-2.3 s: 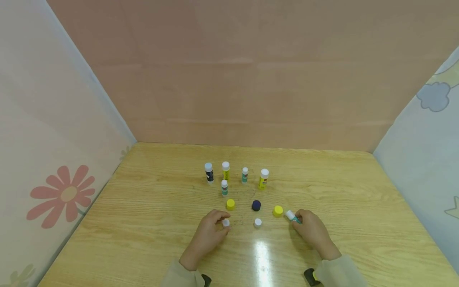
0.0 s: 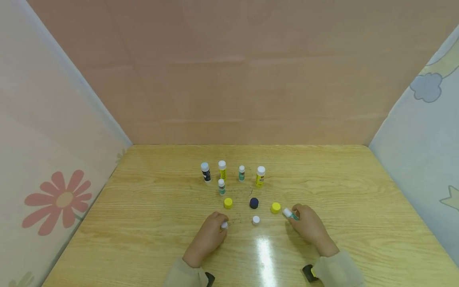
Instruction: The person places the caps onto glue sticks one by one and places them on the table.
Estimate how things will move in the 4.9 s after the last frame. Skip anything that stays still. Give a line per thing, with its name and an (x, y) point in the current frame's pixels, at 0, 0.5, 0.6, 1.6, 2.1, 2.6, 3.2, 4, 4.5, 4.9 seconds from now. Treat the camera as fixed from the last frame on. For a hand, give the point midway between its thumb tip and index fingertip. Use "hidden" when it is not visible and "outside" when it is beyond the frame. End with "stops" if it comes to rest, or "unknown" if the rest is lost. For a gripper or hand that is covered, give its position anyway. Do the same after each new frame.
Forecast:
small white cap: (224, 226) (221, 230) (221, 230) (218, 231) (217, 230) (214, 230) (211, 228) (206, 226) stops
left hand: (231, 228) (228, 234) (228, 234) (224, 235) (223, 234) (220, 233) (217, 231) (212, 229) stops
right hand: (295, 217) (288, 212) (287, 212) (260, 207) (255, 208) (249, 206) (244, 203) (236, 199) (232, 196) (230, 193)

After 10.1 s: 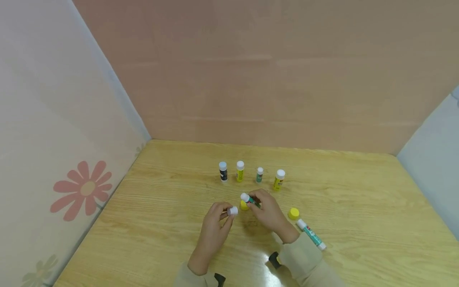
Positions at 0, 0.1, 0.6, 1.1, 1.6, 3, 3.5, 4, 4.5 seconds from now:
small white cap: (233, 210) (234, 211) (233, 209) (235, 209) (237, 210) (242, 214) stops
green glue stick: (252, 202) (253, 203) (252, 208) (251, 211) (252, 213) (252, 217) stops
left hand: (237, 215) (237, 214) (237, 213) (238, 212) (239, 213) (244, 217) stops
right hand: (250, 205) (251, 206) (250, 211) (249, 214) (249, 217) (249, 221) stops

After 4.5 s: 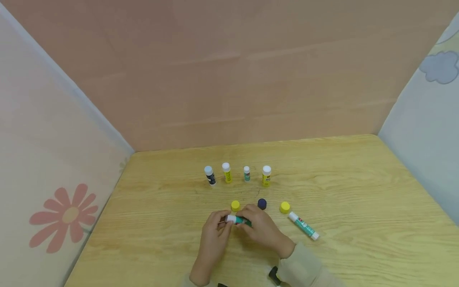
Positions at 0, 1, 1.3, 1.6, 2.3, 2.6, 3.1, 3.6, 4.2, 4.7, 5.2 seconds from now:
small white cap: (231, 218) (242, 212) (248, 209) (255, 206) (273, 203) (280, 200) (292, 199) (299, 204) (304, 208) stops
green glue stick: (242, 221) (253, 217) (257, 214) (264, 213) (281, 211) (289, 209) (303, 208) (310, 211) (315, 213) stops
left hand: (235, 220) (238, 223) (237, 223) (238, 223) (240, 222) (240, 222) (241, 221) (243, 221) (243, 216) stops
right hand: (239, 224) (251, 220) (257, 217) (265, 215) (282, 213) (289, 210) (302, 208) (309, 213) (314, 219) stops

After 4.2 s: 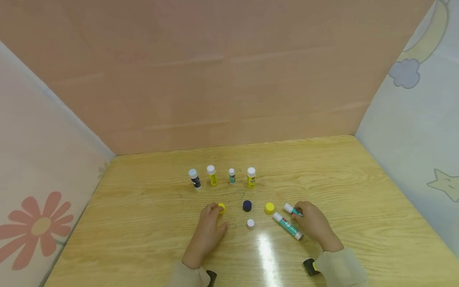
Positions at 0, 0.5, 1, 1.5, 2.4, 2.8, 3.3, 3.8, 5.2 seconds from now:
green glue stick: (297, 213) (297, 211) (296, 212) (292, 215) (296, 224) stops
yellow cap: (222, 208) (222, 209) (223, 211) (222, 221) (222, 223) (222, 223) (219, 221) stops
right hand: (298, 218) (299, 218) (297, 218) (297, 215) (298, 214) (295, 209) (279, 201) (270, 194) (260, 183)

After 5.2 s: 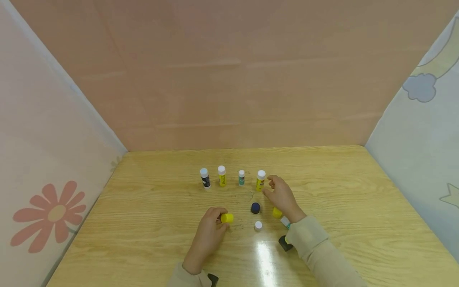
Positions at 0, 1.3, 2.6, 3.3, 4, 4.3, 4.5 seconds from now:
yellow glue stick: (260, 181) (260, 180) (262, 185) (263, 190) (269, 200) (269, 204) (268, 207)
right hand: (269, 186) (264, 181) (266, 185) (265, 188) (270, 199) (269, 205) (269, 209)

